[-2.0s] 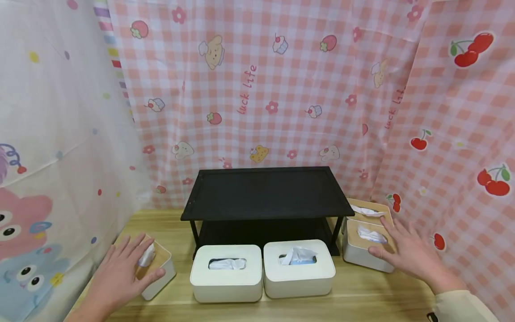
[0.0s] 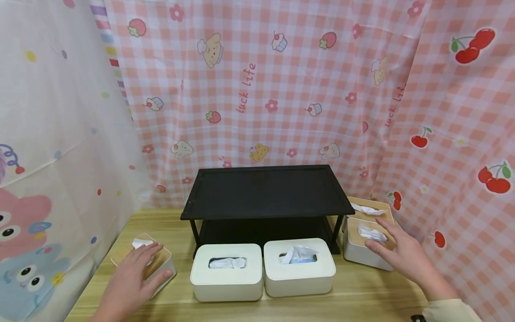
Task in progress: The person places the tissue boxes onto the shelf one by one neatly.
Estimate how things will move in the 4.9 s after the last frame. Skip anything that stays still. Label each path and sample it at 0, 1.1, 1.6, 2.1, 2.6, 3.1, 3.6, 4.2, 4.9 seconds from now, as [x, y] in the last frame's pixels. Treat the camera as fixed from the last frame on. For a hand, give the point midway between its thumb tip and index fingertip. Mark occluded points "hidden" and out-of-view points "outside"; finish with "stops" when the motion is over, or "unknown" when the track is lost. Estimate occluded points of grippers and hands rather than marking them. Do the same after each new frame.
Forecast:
left hand: [172, 255] [174, 253] [178, 253] [178, 254] [177, 254] [178, 258] [180, 262] [187, 265] [197, 266]
right hand: [364, 227] [354, 231] [350, 232] [346, 233] [343, 235] [340, 236] [339, 239] [325, 244] [300, 253]

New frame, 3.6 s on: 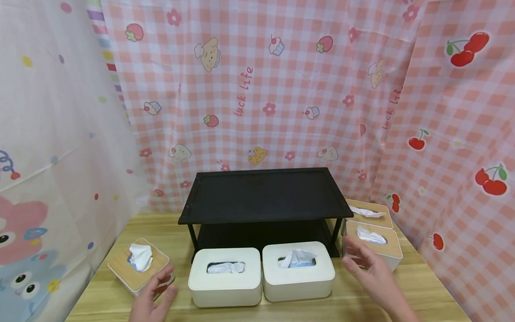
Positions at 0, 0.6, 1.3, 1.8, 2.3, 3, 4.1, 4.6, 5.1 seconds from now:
left hand: [178, 267] [185, 270] [195, 271] [199, 270] stops
right hand: [338, 242] [324, 247] [299, 257] [269, 270] [252, 276] stops

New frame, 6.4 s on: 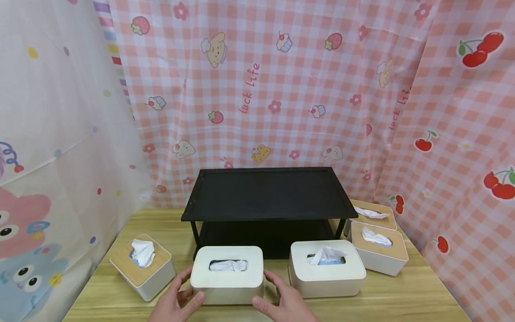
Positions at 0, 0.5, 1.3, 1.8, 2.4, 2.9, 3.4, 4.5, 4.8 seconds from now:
white tissue box: [228, 274] [228, 274] [229, 274] [230, 267] [230, 260] [231, 260] [229, 258] [231, 247] [230, 244]
left hand: [201, 271] [201, 272] [202, 272] [204, 267] [204, 257] [203, 263] [204, 263] [208, 253] [209, 250]
right hand: [257, 277] [258, 275] [257, 274] [258, 268] [257, 260] [258, 266] [257, 265] [253, 254] [252, 250]

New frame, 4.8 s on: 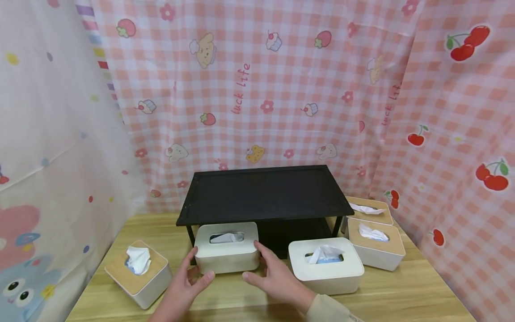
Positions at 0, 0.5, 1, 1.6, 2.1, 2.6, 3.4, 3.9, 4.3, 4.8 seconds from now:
white tissue box: [227, 247] [227, 247] [226, 241] [226, 236] stops
left hand: [205, 254] [206, 255] [207, 249] [208, 241] [208, 238] unknown
right hand: [249, 252] [248, 255] [247, 248] [245, 242] [243, 241] [243, 241] [244, 244] [247, 253] [254, 258] [268, 260]

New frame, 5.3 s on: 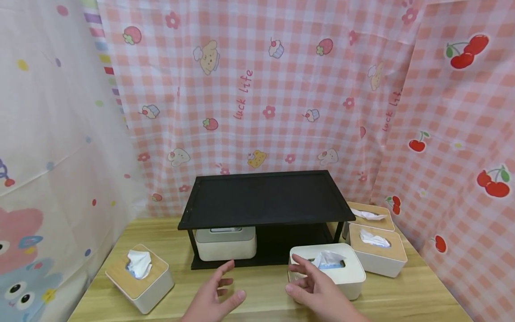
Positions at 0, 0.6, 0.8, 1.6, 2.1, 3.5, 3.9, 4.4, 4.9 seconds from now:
white tissue box: [327, 272] [327, 272] [327, 272] [326, 272] [319, 272] [297, 275] stops
left hand: [239, 268] [251, 272] [255, 274] [267, 285] [275, 288] [267, 280] stops
right hand: [287, 263] [335, 239] [349, 236] [348, 254] [337, 258] [327, 265] [328, 264] unknown

